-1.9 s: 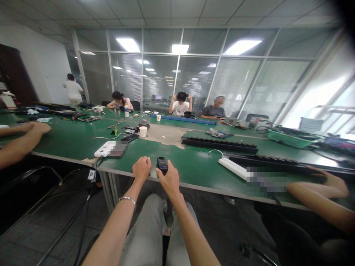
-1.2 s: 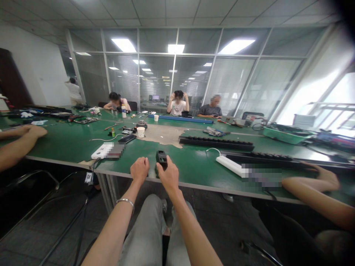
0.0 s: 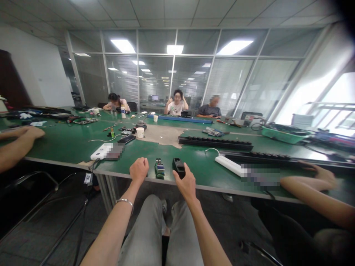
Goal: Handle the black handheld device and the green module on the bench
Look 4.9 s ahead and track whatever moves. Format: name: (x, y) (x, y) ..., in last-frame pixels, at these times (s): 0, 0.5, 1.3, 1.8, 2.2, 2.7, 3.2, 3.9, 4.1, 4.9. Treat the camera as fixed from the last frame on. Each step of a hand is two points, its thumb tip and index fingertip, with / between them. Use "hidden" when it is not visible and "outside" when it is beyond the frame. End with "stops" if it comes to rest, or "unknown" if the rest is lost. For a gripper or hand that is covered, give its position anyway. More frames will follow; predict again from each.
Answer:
black handheld device casing: (179, 168) (179, 168) (167, 160) (160, 161) (159, 163) (160, 166) (161, 166) (168, 154) (176, 161) (178, 166)
right hand: (176, 171)/(185, 163) (176, 172)/(186, 165) (167, 163)/(172, 158) (158, 165)/(164, 161) (157, 168)/(164, 164) (157, 171)/(165, 162) (158, 171)/(166, 165) (166, 159)/(173, 155) (175, 164)/(180, 161) (174, 169)/(185, 162)

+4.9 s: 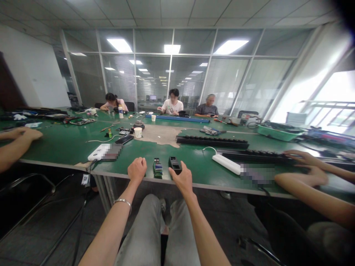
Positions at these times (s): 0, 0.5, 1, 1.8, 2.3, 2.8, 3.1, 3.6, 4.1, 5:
black handheld device casing: (175, 166) (174, 166) (163, 159) (156, 166) (156, 166) (156, 163) (167, 153) (173, 166) (173, 166) (157, 159)
right hand: (171, 168)/(182, 161) (172, 171)/(180, 164) (163, 163)/(167, 159) (154, 171)/(160, 167) (155, 171)/(160, 162) (154, 167)/(162, 159) (165, 158)/(174, 150) (172, 170)/(178, 162) (170, 171)/(179, 163) (155, 163)/(161, 159)

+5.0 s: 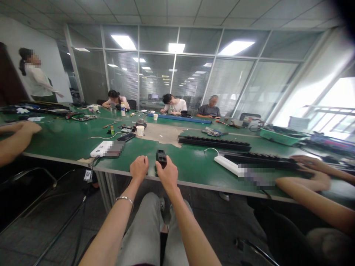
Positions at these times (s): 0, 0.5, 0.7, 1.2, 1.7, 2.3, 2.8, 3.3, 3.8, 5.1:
black handheld device casing: (161, 158) (160, 165) (160, 164) (161, 164) (168, 153) (181, 164) (181, 165) (181, 165) (167, 158) (162, 165)
right hand: (159, 162)/(165, 158) (156, 170)/(166, 160) (156, 170)/(165, 159) (157, 169)/(165, 159) (166, 159)/(174, 151) (180, 170)/(186, 161) (177, 171)/(192, 161) (180, 169)/(187, 164) (165, 161)/(174, 154) (175, 157)/(171, 162)

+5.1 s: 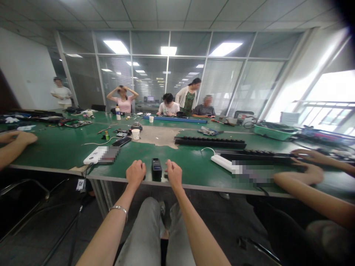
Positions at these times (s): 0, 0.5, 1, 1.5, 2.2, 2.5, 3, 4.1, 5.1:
black handheld device casing: (156, 168) (157, 167) (156, 167) (166, 160) (172, 168) (173, 167) (173, 168) (157, 163) (155, 168)
right hand: (169, 160)/(166, 165) (156, 168)/(164, 163) (153, 171)/(159, 170) (163, 164)/(168, 161) (168, 173)/(179, 166) (169, 171)/(179, 163) (171, 172)/(178, 165) (154, 166)/(160, 164) (153, 173)/(160, 163)

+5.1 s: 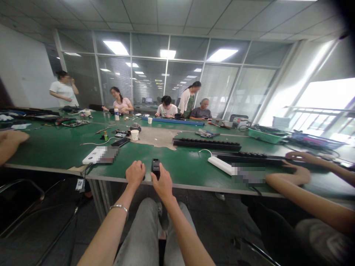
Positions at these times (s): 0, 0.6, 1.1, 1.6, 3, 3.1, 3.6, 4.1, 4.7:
black handheld device casing: (155, 168) (156, 167) (167, 157) (174, 168) (159, 161) (158, 162) (156, 167) stops
right hand: (154, 173)/(160, 164) (154, 173)/(161, 163) (164, 162)/(172, 153) (172, 173)/(179, 164) (157, 165)/(164, 160) (156, 165)/(164, 159) (153, 174)/(161, 164) (156, 174)/(164, 162) (152, 172)/(161, 167)

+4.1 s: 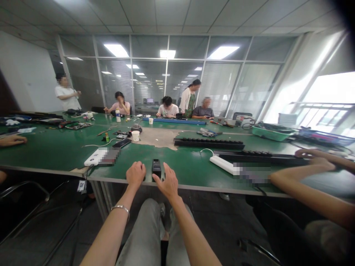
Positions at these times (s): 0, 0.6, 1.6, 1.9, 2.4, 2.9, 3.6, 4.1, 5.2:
black handheld device casing: (156, 168) (156, 168) (171, 168) (172, 169) (173, 168) (171, 168) (158, 162) (155, 164) (156, 167)
right hand: (155, 174)/(164, 162) (152, 173)/(161, 167) (168, 174)/(177, 168) (167, 175)/(183, 166) (168, 173)/(178, 169) (169, 173)/(175, 170) (156, 165)/(163, 164) (152, 168)/(160, 166) (153, 171)/(159, 170)

